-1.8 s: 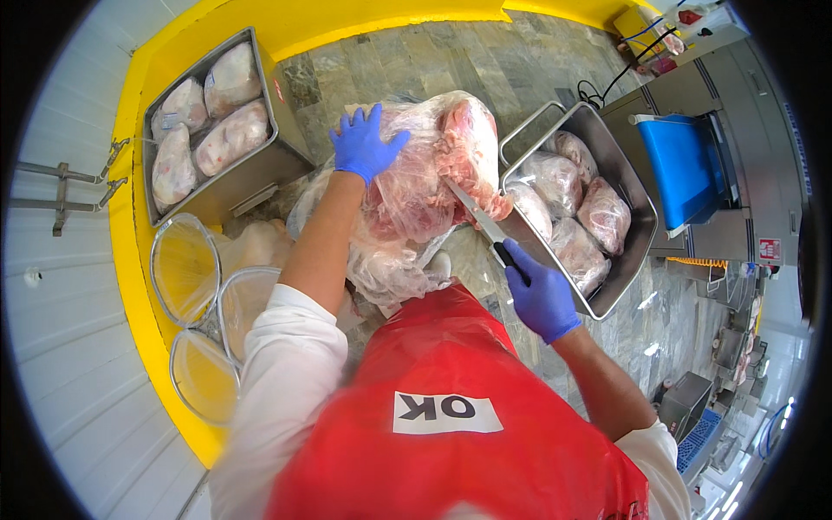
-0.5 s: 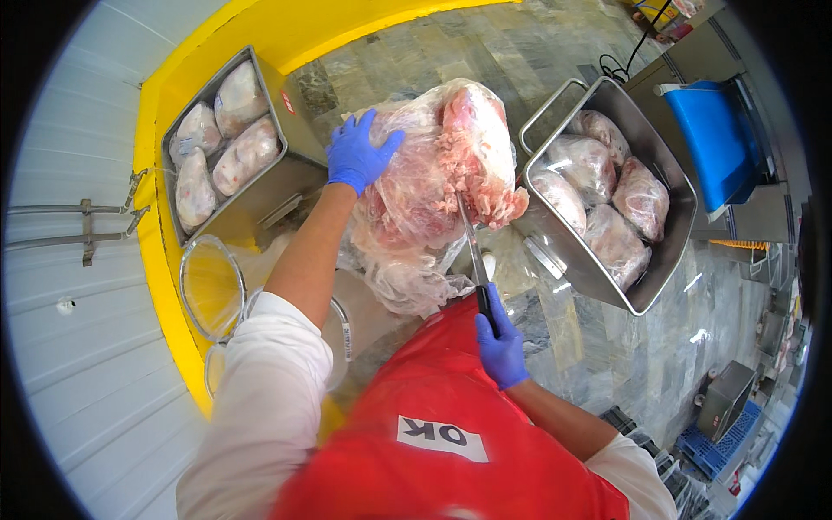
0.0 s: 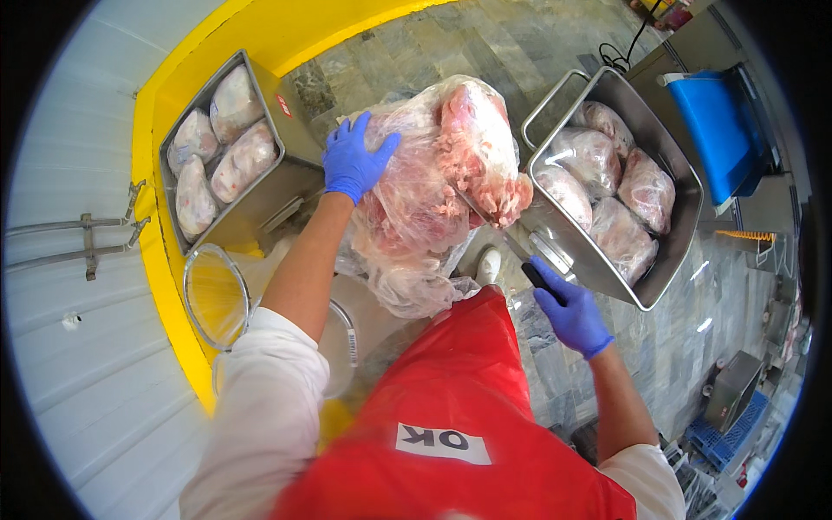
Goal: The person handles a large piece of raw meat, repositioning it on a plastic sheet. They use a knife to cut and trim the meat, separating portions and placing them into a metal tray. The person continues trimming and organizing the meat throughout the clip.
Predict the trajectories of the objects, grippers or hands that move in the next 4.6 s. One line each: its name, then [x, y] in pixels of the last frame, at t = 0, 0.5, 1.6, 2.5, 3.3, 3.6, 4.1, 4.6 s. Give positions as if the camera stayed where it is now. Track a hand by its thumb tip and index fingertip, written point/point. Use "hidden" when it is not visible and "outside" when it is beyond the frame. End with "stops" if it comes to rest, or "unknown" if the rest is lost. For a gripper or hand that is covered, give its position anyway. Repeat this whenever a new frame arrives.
black-handled knife: [515, 250] [478, 261] [474, 264] [464, 236] [459, 239] [451, 236] [449, 203] [514, 262]
clear plastic meat wrap: [407, 221] [407, 221] [407, 221] [407, 221] [407, 221] [407, 221] [407, 221] [403, 204]
left hand: [395, 140]/[364, 114] [392, 139]/[361, 116] [389, 137]/[359, 114] [389, 135]/[361, 113] [393, 138]/[365, 116] [394, 138]/[366, 116] [386, 137]/[363, 117] [423, 154]/[414, 132]
right hand: [536, 292]/[536, 257] [483, 316]/[495, 280] [474, 319]/[490, 280] [462, 279]/[473, 248] [443, 282]/[452, 277] [430, 278]/[439, 279] [422, 249]/[424, 255] [524, 318]/[530, 320]

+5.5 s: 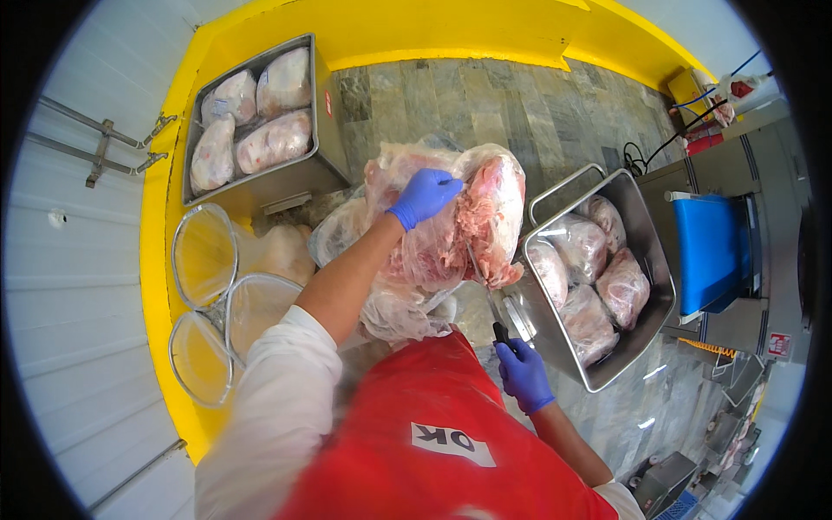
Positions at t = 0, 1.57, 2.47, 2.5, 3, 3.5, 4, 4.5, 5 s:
black-handled knife: [491, 305] [498, 325] [501, 328] [502, 328] [494, 316] [500, 321] [488, 322] [479, 345] [501, 312]
clear plastic meat wrap: [416, 240] [414, 252] [414, 243] [415, 244] [417, 239] [423, 239] [421, 242] [422, 249] [423, 258]
left hand: [461, 185]/[446, 195] [429, 210]/[413, 220] [439, 276]/[441, 283] [435, 277]/[437, 284] [444, 285]/[430, 273] [435, 260]/[425, 265] [350, 150]/[343, 155] [432, 217]/[431, 205] [444, 258]/[439, 218]
right hand: [497, 347]/[494, 352] [503, 368]/[501, 364] [509, 379]/[520, 361] [509, 379]/[522, 358] [503, 358]/[508, 344] [512, 369]/[519, 351] [503, 372]/[511, 354] [477, 395]/[488, 382] [488, 359]/[495, 349]

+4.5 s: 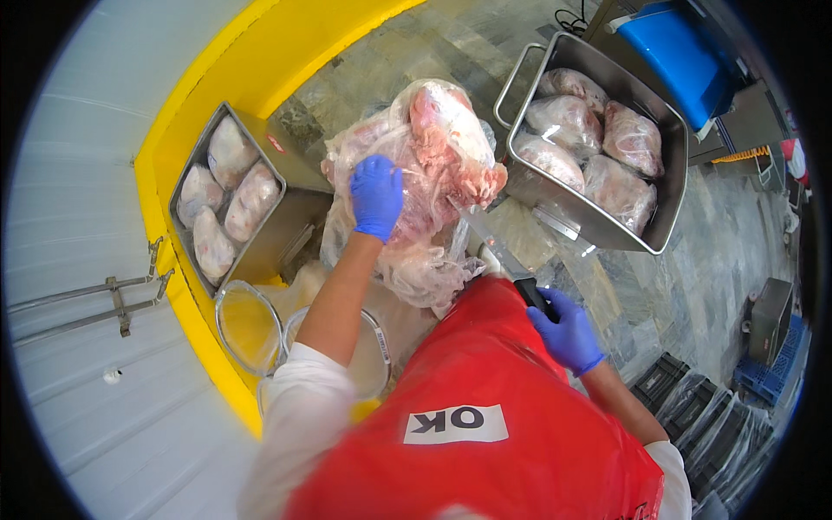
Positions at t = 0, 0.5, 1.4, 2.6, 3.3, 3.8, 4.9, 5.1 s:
black-handled knife: [508, 263] [508, 220] [499, 268] [480, 251] [460, 252] [508, 269] [510, 230] [510, 234]
left hand: [402, 176]/[395, 167] [433, 204]/[405, 172] [395, 172]/[352, 146] [390, 175]/[355, 151] [380, 176]/[351, 152] [433, 221]/[422, 213] [426, 227]/[410, 213] [441, 238]/[430, 239]
right hand: [530, 312]/[538, 293] [520, 271]/[525, 258] [517, 310]/[515, 312] [484, 286]/[494, 275] [456, 281]/[460, 293] [523, 306]/[529, 309] [527, 246]/[543, 264] [523, 250]/[538, 268]

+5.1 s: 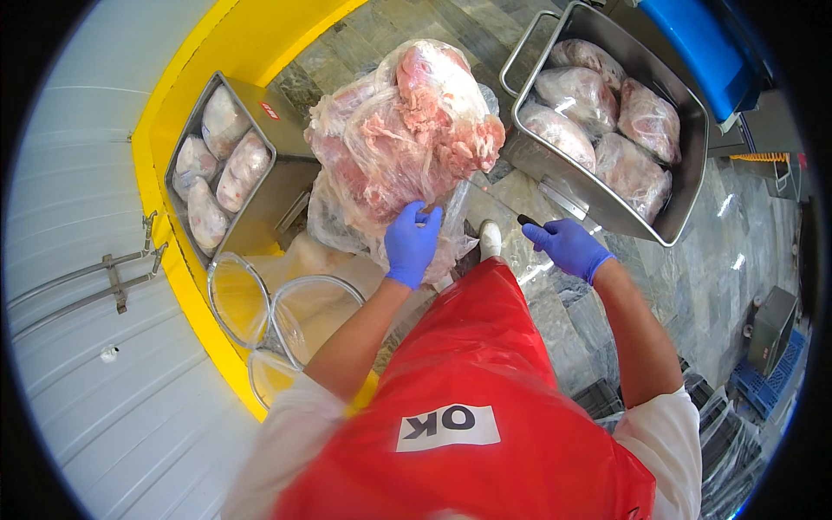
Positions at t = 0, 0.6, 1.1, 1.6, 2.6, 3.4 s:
black-handled knife: [511, 209] [505, 211] [508, 227] [517, 244] [528, 234] [517, 238]
clear plastic meat wrap: [394, 179] [395, 176] [389, 181] [403, 180] [396, 170] [368, 151]
left hand: [436, 210]/[425, 210] [430, 196]/[424, 209] [412, 238]/[423, 228] [418, 212]/[423, 199] [401, 203]/[401, 197] [328, 124]/[342, 116]
right hand: [524, 228]/[541, 249] [521, 234]/[536, 254] [537, 262]/[548, 275] [548, 283]/[555, 290] [557, 275]/[568, 281] [537, 275]/[547, 275]

